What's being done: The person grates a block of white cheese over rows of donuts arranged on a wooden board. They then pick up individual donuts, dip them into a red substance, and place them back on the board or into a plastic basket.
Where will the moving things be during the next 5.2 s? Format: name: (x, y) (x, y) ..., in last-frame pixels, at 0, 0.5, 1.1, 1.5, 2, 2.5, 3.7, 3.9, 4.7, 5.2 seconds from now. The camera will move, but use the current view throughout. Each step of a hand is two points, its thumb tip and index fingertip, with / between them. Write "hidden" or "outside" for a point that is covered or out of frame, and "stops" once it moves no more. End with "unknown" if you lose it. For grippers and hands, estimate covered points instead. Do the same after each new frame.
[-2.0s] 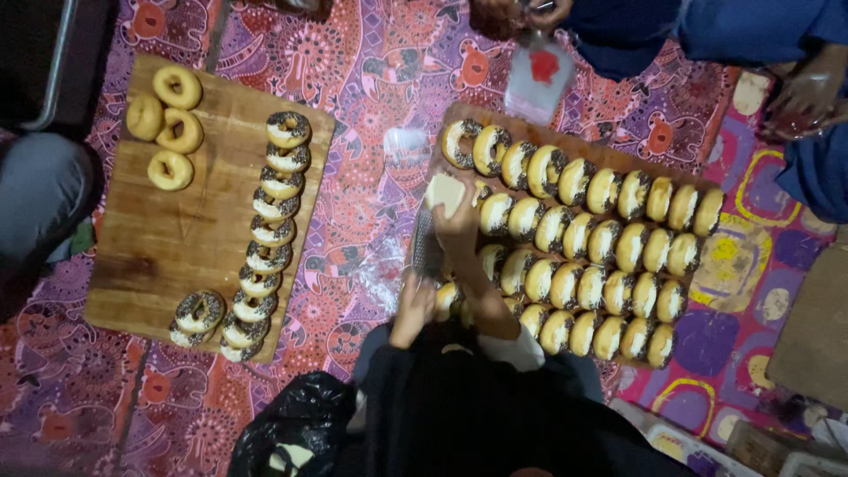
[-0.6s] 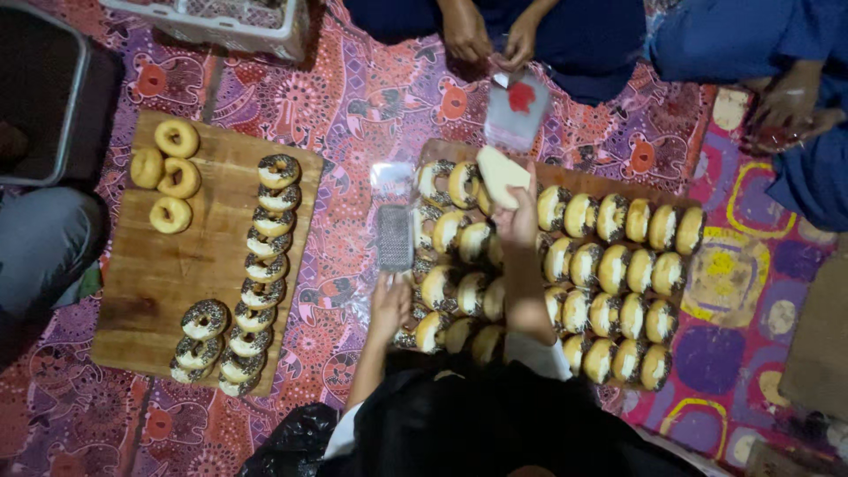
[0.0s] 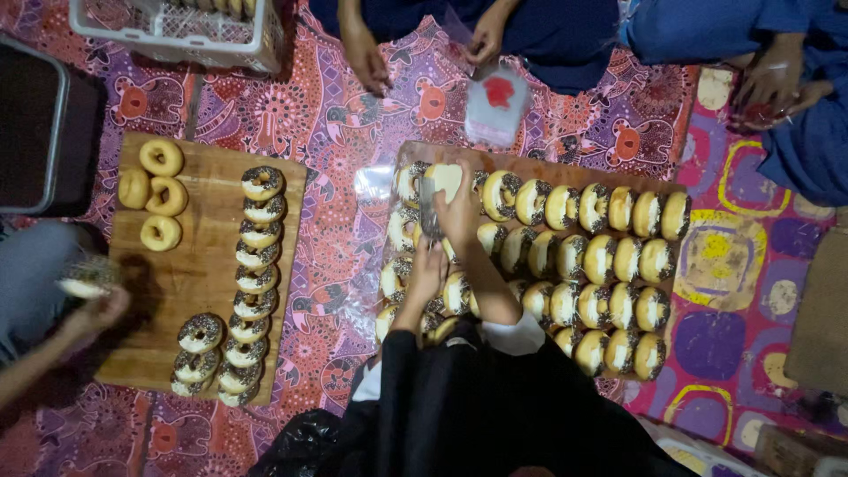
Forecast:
white cheese block: (447, 182) (482, 218) (519, 230) (513, 217) (514, 218) (546, 234) (646, 255) (606, 248) (624, 238) (662, 261)
metal hand grater: (431, 212) (449, 215) (470, 229) (477, 273) (496, 243) (524, 225) (537, 258) (548, 240) (590, 223) (601, 263)
left hand: (439, 249)/(441, 243) (458, 250)/(461, 247) (471, 267)/(473, 265) (478, 305)/(481, 302) (499, 283)/(500, 284) (524, 261)/(524, 263) (538, 297)/(538, 299) (550, 277)/(552, 275) (587, 263)/(590, 260) (598, 303)/(598, 300)
right hand: (443, 191)/(461, 162) (477, 226)/(502, 197) (514, 238)/(547, 213) (510, 221)/(537, 197) (511, 228)/(536, 199) (539, 243)/(567, 216) (649, 264)/(660, 242) (602, 250)/(643, 227) (617, 240)/(657, 217) (655, 267)/(703, 252)

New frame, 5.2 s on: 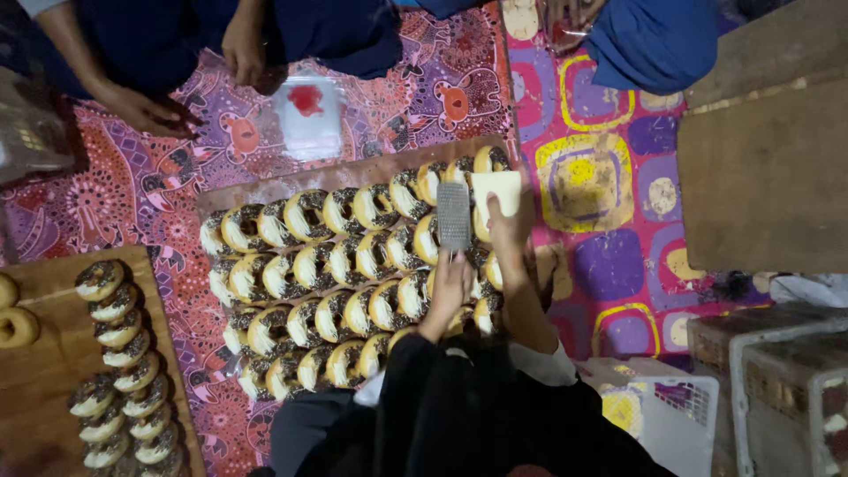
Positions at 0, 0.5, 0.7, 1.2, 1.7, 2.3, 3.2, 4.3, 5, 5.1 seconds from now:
white cheese block: (497, 195) (503, 201) (519, 197) (514, 179) (366, 406) outside hidden outside stops
metal hand grater: (453, 216) (476, 265) (476, 205) (478, 252) (350, 355) outside hidden outside stops
stack of printed plastic bags: hidden hidden hidden hidden (398, 454) (398, 454) hidden (382, 368) (389, 349) (389, 349)
left hand: (462, 256)/(466, 252) (475, 298)/(480, 295) (479, 246)/(483, 247) (480, 288)/(482, 293) (353, 404)/(364, 396) outside (310, 409)/(270, 405) (378, 351)/(358, 327) (359, 354)/(342, 333) (358, 345)/(365, 332)
right hand: (494, 202)/(528, 172) (498, 195)/(528, 169) (515, 198)/(552, 171) (510, 181)/(544, 151) (427, 426)/(438, 383) (481, 403)/(499, 379) (503, 373)/(519, 373) (402, 340)/(406, 323) (381, 383)/(381, 358) (385, 424)/(377, 398)

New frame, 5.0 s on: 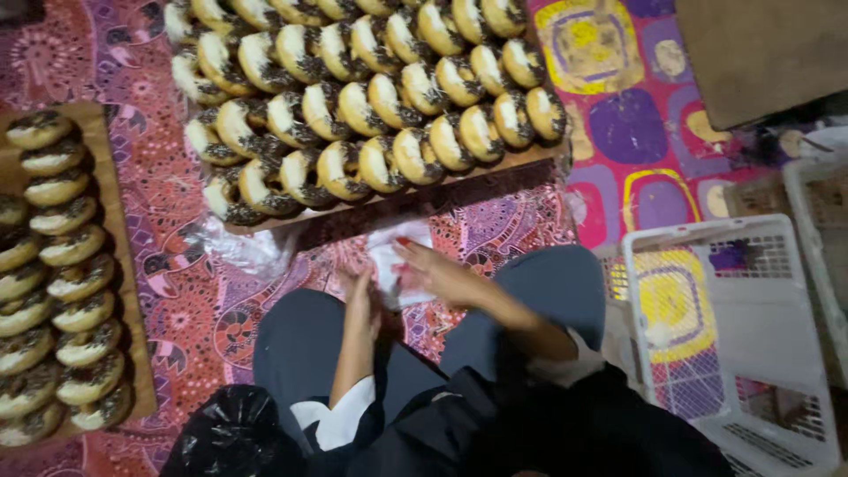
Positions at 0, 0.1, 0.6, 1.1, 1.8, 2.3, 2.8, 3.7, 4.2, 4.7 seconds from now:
donut with sprinkles and cheese: (546, 113) (546, 113) (570, 126) (608, 319) (554, 333) (468, 291) (459, 324) (434, 386) (328, 351) (346, 336)
clear bag with red logo: (395, 268) (400, 265) (370, 278) (474, 286) (481, 291) (455, 279) (455, 324) (438, 391) (329, 353) (347, 341)
left hand: (373, 269)/(352, 262) (371, 262)/(378, 258) (339, 284)/(354, 275) (427, 265)/(453, 258) (447, 271)/(468, 265) (448, 272)/(448, 258) (440, 298)/(431, 279) (404, 349)/(423, 323) (323, 375)/(321, 376) (336, 347)/(335, 346)
right hand: (403, 294)/(400, 268) (415, 316)/(402, 288) (547, 130)/(615, 124) (601, 346)/(646, 297) (518, 334)/(612, 282) (464, 309)/(536, 241) (467, 273)/(460, 271) (443, 380)/(424, 338) (372, 319)/(372, 317) (362, 328)/(363, 307)

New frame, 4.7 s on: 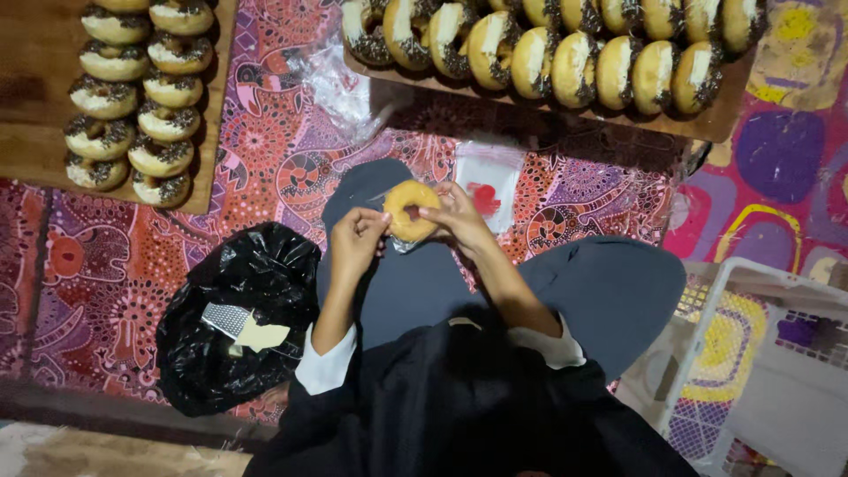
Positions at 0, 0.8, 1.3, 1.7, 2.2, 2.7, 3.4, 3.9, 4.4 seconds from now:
donut with sprinkles and cheese: (412, 211) (579, 169) stops
donut with sprinkles and cheese: (697, 77) (697, 77) (697, 77) (701, 62) (728, 117) (572, 207) (522, 204) (519, 328) (482, 299)
clear bag with red logo: (411, 216) (579, 169) stops
clear bag with red logo: hidden (488, 189) (460, 175) (422, 148) (508, 136) (542, 186) (526, 217) (526, 340) (487, 318)
left hand: (387, 220)/(385, 219) (472, 199)/(461, 136) (424, 162)/(441, 165) (388, 148)/(408, 142) (467, 142)/(488, 140) (545, 193)/(551, 179) (495, 185)/(491, 178) (506, 292)/(510, 282) (443, 247)/(479, 236)
right hand: (420, 214)/(428, 195) (470, 174)/(476, 165) (503, 257)/(517, 212) (678, 86)/(784, 53) (679, 121)/(799, 132) (543, 232)/(687, 192) (543, 222)/(557, 192) (565, 285)/(570, 248) (491, 273)/(489, 253)

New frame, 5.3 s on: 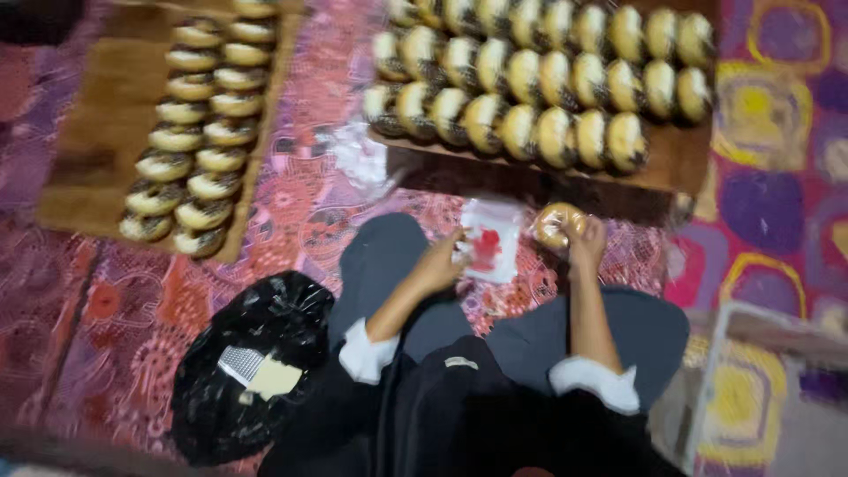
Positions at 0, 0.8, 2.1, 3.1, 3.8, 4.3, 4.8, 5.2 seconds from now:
donut with sprinkles and cheese: hidden hidden hidden hidden hidden (569, 261) (691, 368) hidden
donut with sprinkles and cheese: (558, 225) (584, 252) (584, 252) (584, 252) (584, 252) (575, 258) (713, 355) hidden
donut with sprinkles and cheese: (627, 142) (627, 142) (565, 265) (529, 354) (442, 253) (587, 256) (751, 341) hidden
clear bag with red logo: hidden hidden hidden hidden hidden (569, 261) (691, 368) hidden
clear bag with red logo: (555, 227) (581, 252) (581, 252) (581, 252) (581, 252) (575, 258) (711, 355) hidden
clear bag with red logo: hidden (490, 263) (530, 233) (518, 348) (435, 257) (580, 256) (716, 339) hidden
left hand: (470, 261)/(467, 235) (470, 224)/(478, 234) (532, 246)/(526, 242) (511, 350)/(522, 344) (408, 282)/(405, 280) (557, 251)/(566, 244) (556, 294)/(559, 267) (495, 262)/(495, 247)
right hand: (566, 236)/(579, 226) (497, 281)/(504, 253) (544, 284)/(650, 249) (577, 348)/(585, 311) (472, 272)/(469, 273) (582, 265)/(593, 267) (678, 380)/(683, 352) (725, 359)/(736, 354)

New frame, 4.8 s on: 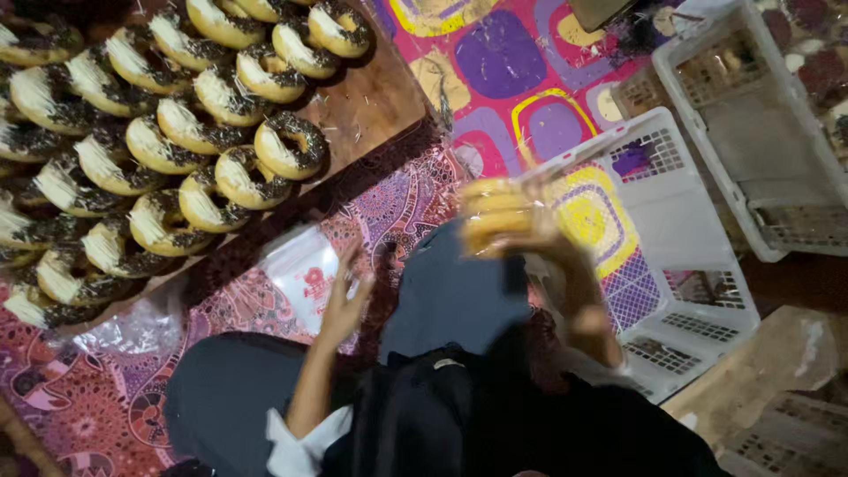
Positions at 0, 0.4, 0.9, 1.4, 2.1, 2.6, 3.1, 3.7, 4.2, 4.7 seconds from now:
donut with sprinkles and cheese: (290, 146) (290, 146) (290, 146) (290, 146) (290, 146) (317, 261) (299, 280) (369, 353) (354, 405) (253, 404)
clear bag with red logo: hidden hidden (347, 270) (314, 286) (278, 285) (292, 255) (297, 263) (378, 340) (370, 396) (261, 400)
left hand: (367, 275)/(355, 245) (325, 274)/(317, 260) (339, 292)/(295, 244) (280, 287)/(291, 280) (246, 300)/(264, 283) (271, 275)/(287, 250) (315, 266)/(317, 255) (346, 321)/(359, 312) (313, 430)/(336, 382) (256, 435)/(251, 439)
right hand: (500, 250)/(479, 233) (537, 176)/(544, 161) (320, 262)/(306, 253) (327, 313)/(312, 291) (350, 155)/(403, 85) (338, 287)/(376, 195) (335, 305)/(344, 221) (364, 324)/(343, 313) (371, 417)/(352, 392) (288, 372)/(286, 368)

